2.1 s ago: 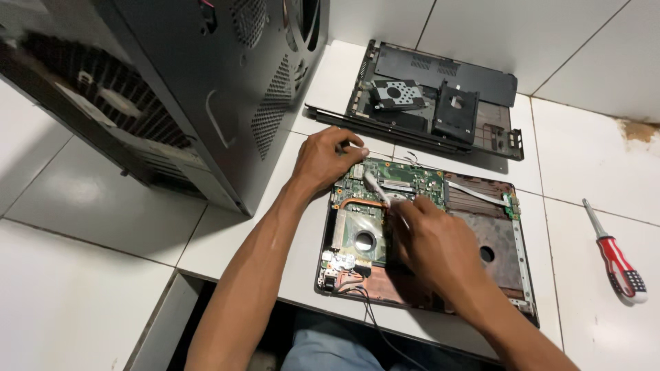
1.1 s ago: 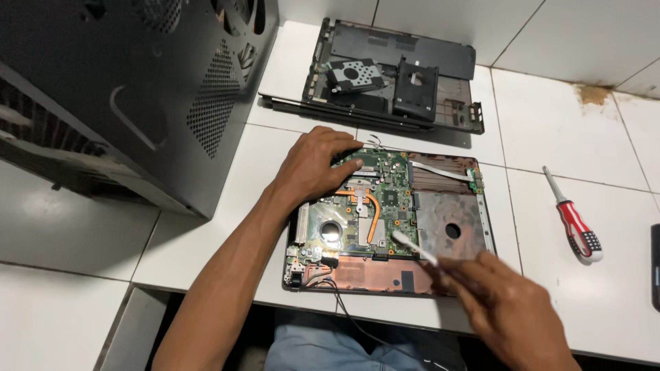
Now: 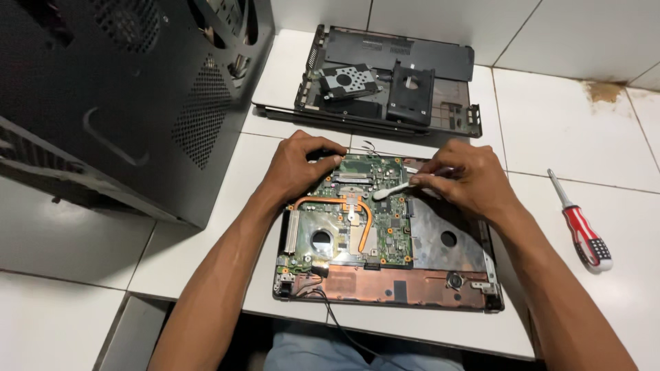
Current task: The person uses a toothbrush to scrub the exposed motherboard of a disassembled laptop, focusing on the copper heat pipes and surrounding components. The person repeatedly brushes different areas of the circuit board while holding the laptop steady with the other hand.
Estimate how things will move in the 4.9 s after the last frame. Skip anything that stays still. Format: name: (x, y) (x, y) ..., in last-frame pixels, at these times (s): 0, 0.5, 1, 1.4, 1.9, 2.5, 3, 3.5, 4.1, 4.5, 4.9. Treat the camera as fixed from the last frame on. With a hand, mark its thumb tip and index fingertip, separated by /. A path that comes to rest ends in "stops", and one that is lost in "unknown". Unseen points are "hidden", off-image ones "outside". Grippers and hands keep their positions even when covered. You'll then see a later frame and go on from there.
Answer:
white and purple toothbrush: (408, 185) (396, 192) (385, 178) (389, 182) (430, 170) (417, 188) (414, 195) (413, 201) (384, 212) (395, 207) (396, 227)
right hand: (414, 180)/(421, 172) (399, 188)/(410, 182) (389, 178)/(401, 174) (394, 185)/(405, 180) (439, 169)/(448, 163) (427, 188)/(432, 179) (422, 195)/(428, 185) (421, 201)/(427, 190) (390, 211)/(395, 204) (402, 209)/(409, 199) (401, 229)/(405, 219)

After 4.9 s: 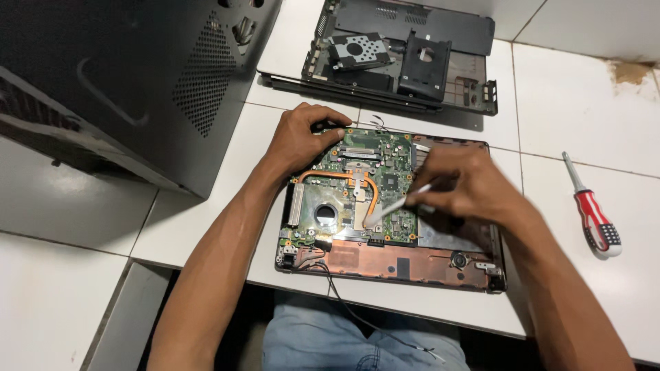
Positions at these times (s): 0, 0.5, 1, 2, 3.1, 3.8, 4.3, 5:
white and purple toothbrush: (402, 202) (409, 215) (402, 226) (444, 179) (434, 137) (382, 132) (370, 145) (326, 155)
left hand: (341, 135)/(347, 121) (340, 135)/(347, 121) (341, 135)/(348, 122) (341, 136)/(348, 126) (343, 134)/(349, 122) (329, 137)/(346, 116) (302, 131)/(314, 115) (296, 128)/(308, 122)
right hand: (408, 204)/(412, 194) (417, 214)/(420, 202) (406, 229)/(410, 215) (462, 181)/(465, 178) (444, 142)/(455, 139) (386, 138)/(395, 134) (390, 155)/(380, 141) (338, 185)/(334, 172)

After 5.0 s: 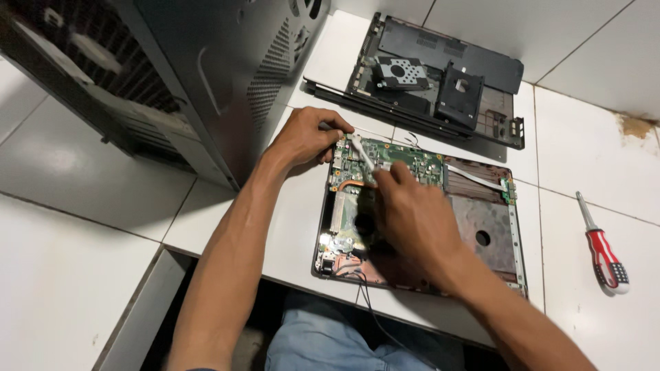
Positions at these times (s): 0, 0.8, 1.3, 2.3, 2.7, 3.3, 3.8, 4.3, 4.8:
white and purple toothbrush: (370, 167) (299, 211) (370, 158) (400, 198) (421, 265) (449, 280) (442, 282) (457, 281) (449, 258)
left hand: (339, 137)/(350, 133) (340, 124)/(348, 125) (342, 126)/(351, 126) (352, 135)/(354, 130) (360, 143)/(356, 140) (400, 178)/(405, 153) stops
right hand: (379, 196)/(375, 184) (321, 232)/(309, 223) (384, 185)/(381, 177) (415, 224)/(410, 215) (444, 290)/(430, 270) (470, 305)/(470, 299) (458, 303)/(456, 290) (476, 302)/(469, 291) (465, 284)/(457, 271)

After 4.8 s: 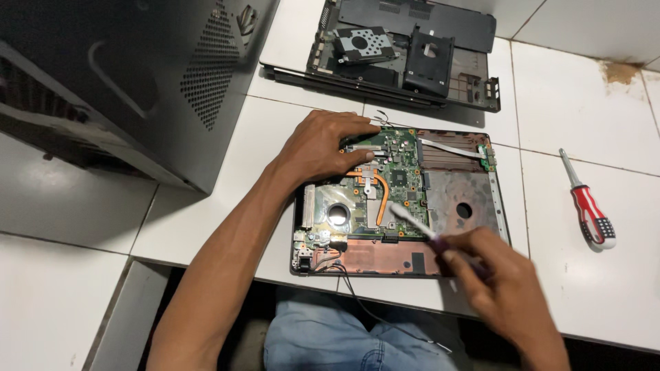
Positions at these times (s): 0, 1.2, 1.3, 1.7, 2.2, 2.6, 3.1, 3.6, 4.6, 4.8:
white and purple toothbrush: (430, 234) (397, 195) (398, 197) (423, 188) (440, 153) (444, 139) (384, 144) (371, 154) (371, 153) (401, 166)
left hand: (370, 155)/(378, 128) (350, 132)/(350, 121) (351, 130)/(349, 120) (348, 130)/(348, 120) (346, 126)/(349, 119) (347, 126)/(350, 120) (335, 106)/(346, 109) (323, 119)/(327, 111) (321, 117)/(324, 112) (324, 113)/(324, 115)
right hand: (448, 259)/(440, 247) (410, 220)/(410, 208) (411, 220)/(410, 207) (435, 214)/(434, 201) (454, 179)/(452, 162) (463, 147)/(451, 141) (397, 153)/(390, 143) (387, 153)/(377, 147) (387, 161)/(382, 155) (425, 176)/(414, 169)

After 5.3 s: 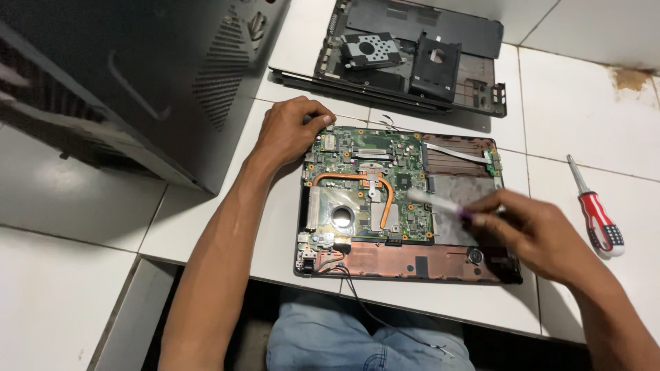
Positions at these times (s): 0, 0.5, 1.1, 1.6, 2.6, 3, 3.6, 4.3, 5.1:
white and purple toothbrush: (458, 209) (447, 170) (364, 160) (389, 170) (429, 175) (366, 159) (410, 162) (429, 164) (445, 164)
right hand: (478, 224)/(466, 215) (468, 180)/(459, 169) (388, 170)/(373, 165) (410, 175)/(400, 173) (459, 180)/(442, 173) (390, 172)/(377, 163) (426, 176)/(417, 164) (447, 171)/(437, 161) (462, 179)/(454, 163)

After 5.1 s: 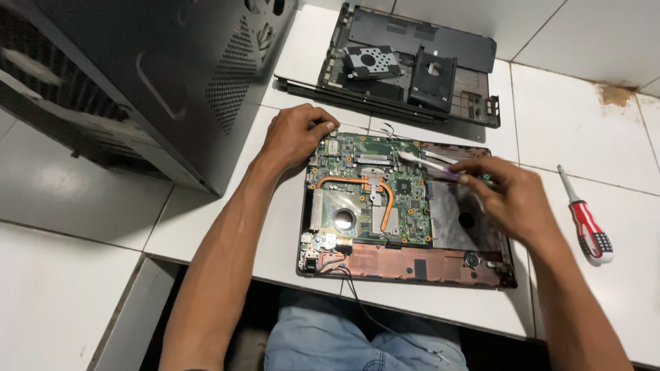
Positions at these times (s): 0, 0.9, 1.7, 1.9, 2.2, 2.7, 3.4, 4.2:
white and purple toothbrush: (443, 169) (406, 180) (420, 172) (415, 172) (425, 195) (431, 246) (436, 245) (427, 263)
right hand: (459, 183)/(452, 168) (418, 220)/(419, 201) (430, 212)/(430, 194) (421, 216)/(424, 197) (429, 227)/(430, 212) (437, 290)/(433, 258) (446, 282)/(444, 264) (437, 298)/(432, 274)

